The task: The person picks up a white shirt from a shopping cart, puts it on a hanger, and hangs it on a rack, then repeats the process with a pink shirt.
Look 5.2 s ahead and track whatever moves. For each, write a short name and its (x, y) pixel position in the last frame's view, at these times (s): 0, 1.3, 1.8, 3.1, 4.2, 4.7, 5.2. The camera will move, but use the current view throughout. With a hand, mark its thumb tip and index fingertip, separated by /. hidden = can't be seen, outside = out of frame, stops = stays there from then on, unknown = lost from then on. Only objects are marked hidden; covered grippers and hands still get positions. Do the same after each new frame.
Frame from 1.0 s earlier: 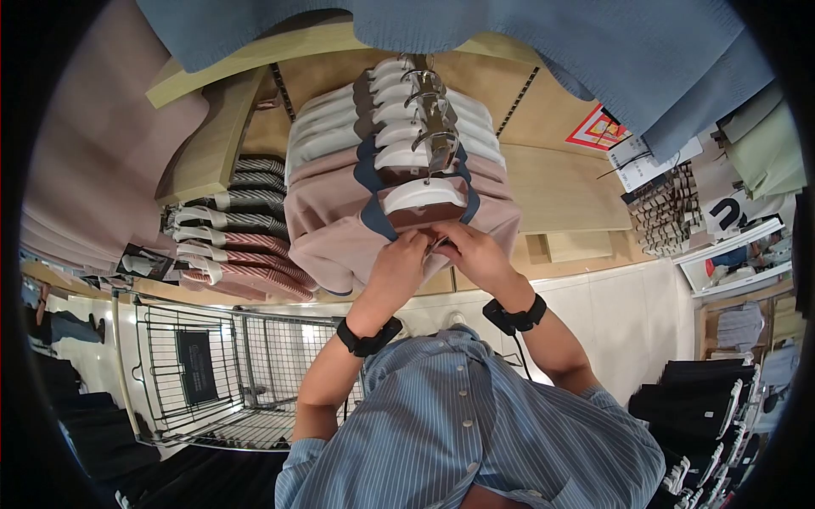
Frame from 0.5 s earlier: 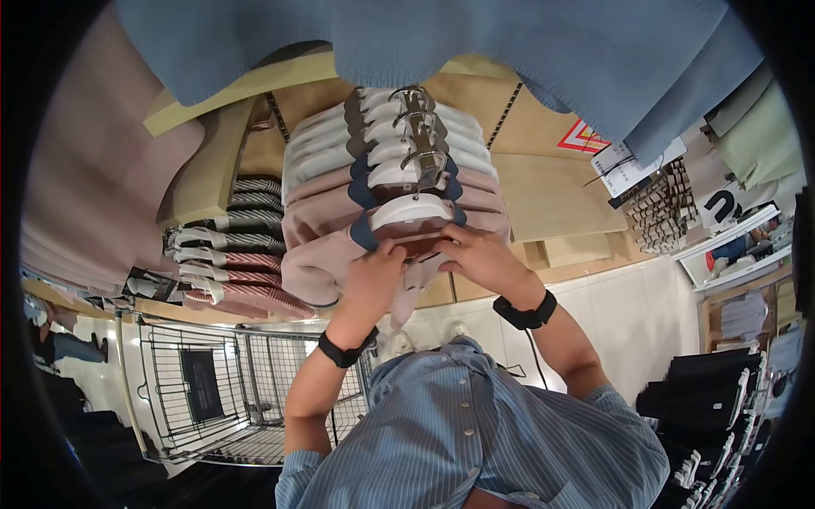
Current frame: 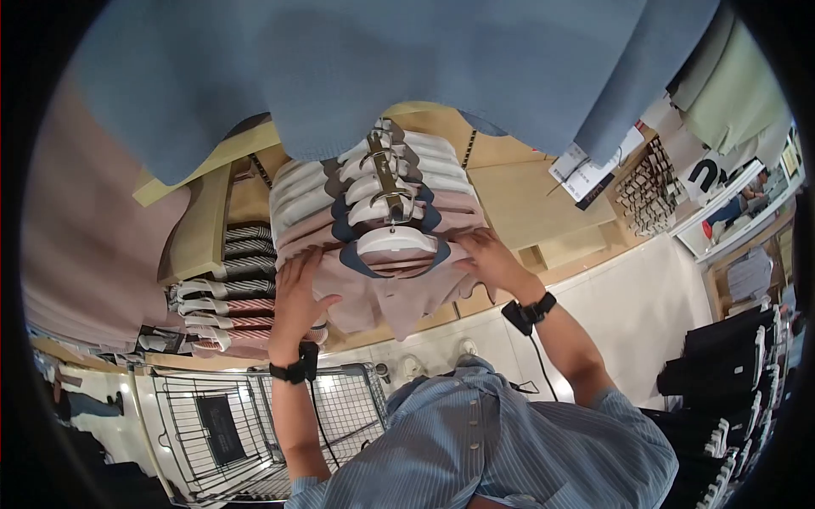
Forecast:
metal wire shopping cart: (261, 426) (261, 426) (283, 429) (309, 436) (348, 429) (387, 428) (454, 411)
left hand: (330, 290)/(316, 259) (406, 458)/(390, 460) (411, 454)/(396, 450) (426, 464)/(411, 462) (454, 429)/(449, 429) (494, 409)/(488, 403) (547, 381)/(542, 377)
right hand: (458, 266)/(453, 237) (556, 390)/(557, 396) (558, 419)/(558, 425) (555, 496)/(552, 498) (615, 431)/(612, 435) (637, 381)/(635, 384) (667, 359)/(665, 361)

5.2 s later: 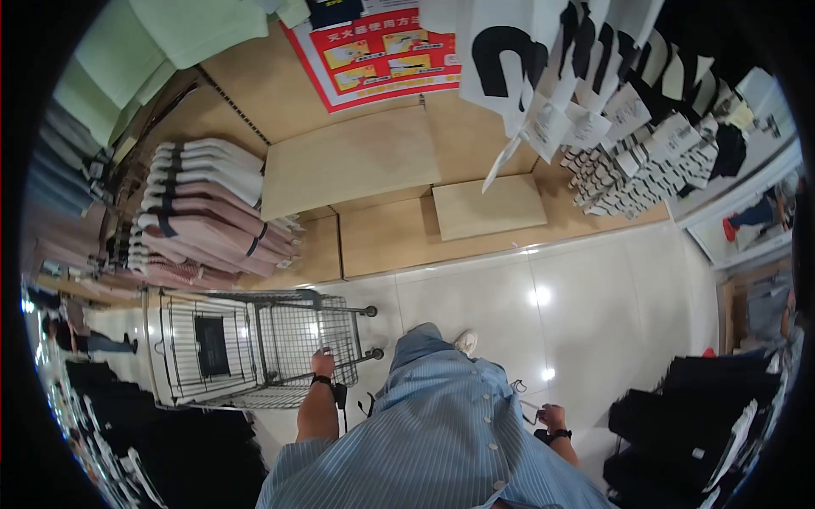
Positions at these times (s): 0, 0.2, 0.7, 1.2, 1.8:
metal wire shopping cart: (252, 346) (269, 345) (300, 328) (327, 317) (390, 319)
left hand: (328, 355)/(328, 349) (357, 352)/(353, 353) (413, 327)/(408, 325) (454, 301)/(446, 300) (503, 310)/(492, 301)
right hand: (544, 405)/(542, 406) (549, 402)/(546, 404) (564, 375)/(561, 378) (602, 290)/(600, 293) (637, 276)/(637, 279)

